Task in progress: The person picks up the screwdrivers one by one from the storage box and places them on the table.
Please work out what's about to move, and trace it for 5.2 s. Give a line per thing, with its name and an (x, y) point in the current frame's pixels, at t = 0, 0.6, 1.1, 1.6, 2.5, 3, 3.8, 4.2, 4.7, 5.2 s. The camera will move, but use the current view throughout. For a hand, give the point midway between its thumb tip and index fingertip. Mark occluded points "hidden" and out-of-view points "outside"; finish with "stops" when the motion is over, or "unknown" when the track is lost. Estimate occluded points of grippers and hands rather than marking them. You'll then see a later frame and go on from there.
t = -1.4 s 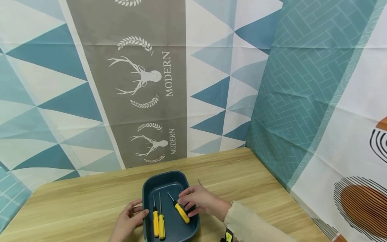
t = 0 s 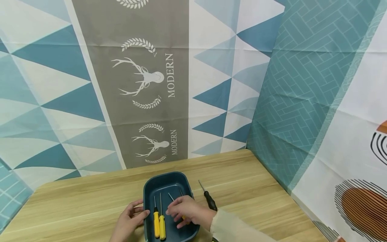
right hand: (163, 214) (162, 216) (160, 218) (158, 219) (156, 221) (156, 223) (156, 224) stops

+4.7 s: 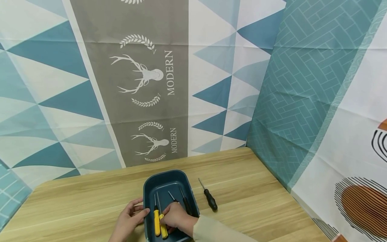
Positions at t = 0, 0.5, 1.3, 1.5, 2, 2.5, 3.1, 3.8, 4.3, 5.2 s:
screwdriver with all-yellow handle: (162, 219) (162, 220) (163, 219) (164, 219) (166, 218) (166, 213) (169, 208) (172, 204) (174, 203) (180, 200)
right hand: (156, 224) (157, 224) (156, 224) (158, 224) (160, 223) (161, 218) (164, 213) (167, 209) (169, 207) (175, 203)

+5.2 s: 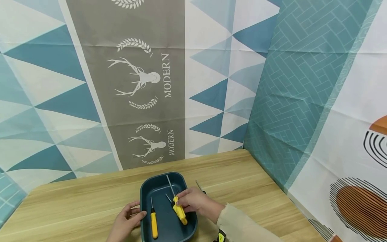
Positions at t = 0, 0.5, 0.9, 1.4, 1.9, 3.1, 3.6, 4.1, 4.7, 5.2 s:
screwdriver with all-yellow handle: (177, 202) (180, 199) (182, 198) (185, 197) (189, 196) (196, 195) (199, 194) (202, 193) (205, 193) (207, 192)
right hand: (172, 205) (175, 202) (177, 201) (180, 199) (183, 199) (191, 197) (195, 196) (198, 195) (201, 195) (204, 195)

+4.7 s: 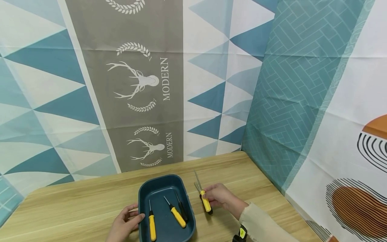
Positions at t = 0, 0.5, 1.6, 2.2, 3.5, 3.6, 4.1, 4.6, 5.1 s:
screwdriver with all-yellow handle: (203, 195) (206, 194) (209, 195) (212, 196) (213, 197) stops
right hand: (199, 197) (202, 196) (206, 197) (208, 198) (209, 200) stops

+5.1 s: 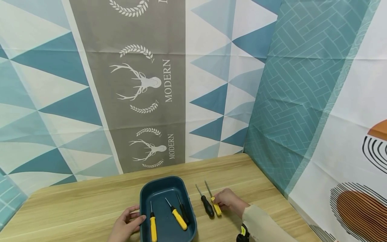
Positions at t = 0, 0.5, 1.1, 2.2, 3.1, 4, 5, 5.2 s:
right hand: (210, 204) (211, 205) (211, 204) (212, 204) (209, 192) (196, 194) (182, 198) (179, 199)

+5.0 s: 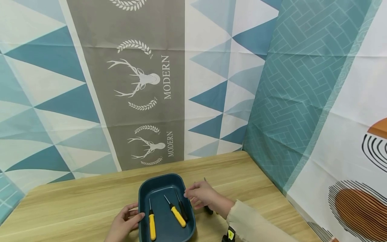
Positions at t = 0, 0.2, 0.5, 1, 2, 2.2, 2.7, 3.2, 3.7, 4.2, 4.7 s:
right hand: (181, 196) (179, 197) (176, 198) (169, 201) (160, 210) (158, 211) (155, 214) (151, 216) (149, 217) stops

